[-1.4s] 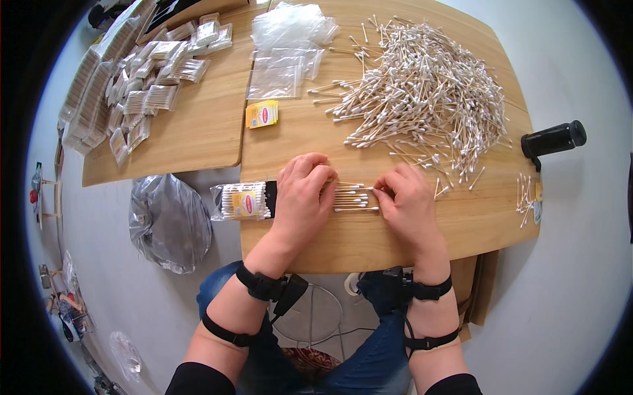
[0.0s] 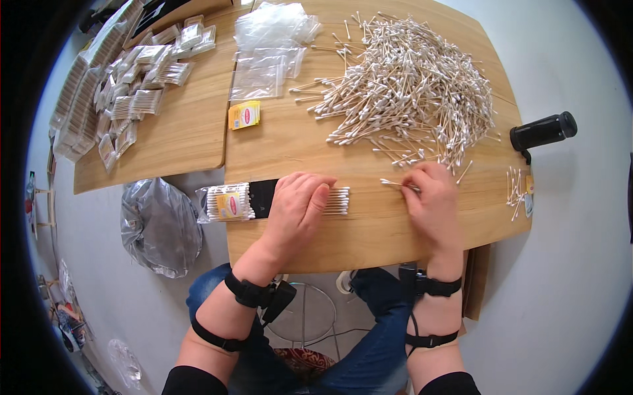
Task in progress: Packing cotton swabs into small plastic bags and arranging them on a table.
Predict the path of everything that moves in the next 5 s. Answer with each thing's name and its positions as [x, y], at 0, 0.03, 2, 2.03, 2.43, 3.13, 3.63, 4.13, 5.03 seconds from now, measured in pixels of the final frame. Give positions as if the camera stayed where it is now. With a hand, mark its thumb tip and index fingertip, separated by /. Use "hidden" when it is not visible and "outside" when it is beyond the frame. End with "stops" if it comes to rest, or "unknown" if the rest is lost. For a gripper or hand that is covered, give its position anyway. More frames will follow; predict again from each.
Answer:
wooden cotton swab: hidden hidden [408, 163] [408, 163] [405, 165] [326, 178] hidden hidden hidden
left hand: [326, 187]/[329, 181] [324, 186]/[327, 180] [320, 180]/[314, 180] [320, 181]/[314, 181] [310, 172]/[308, 175] [322, 180]/[318, 174] [296, 171]/[319, 155] [329, 208]/[326, 170] [323, 209]/[325, 174]
right hand: [408, 187]/[408, 183] [401, 186]/[402, 183] [406, 168]/[405, 162] [410, 167]/[411, 161] [404, 167]/[408, 164] [334, 178]/[333, 171] [346, 179]/[339, 152] [371, 184]/[365, 173] [362, 217]/[352, 216]

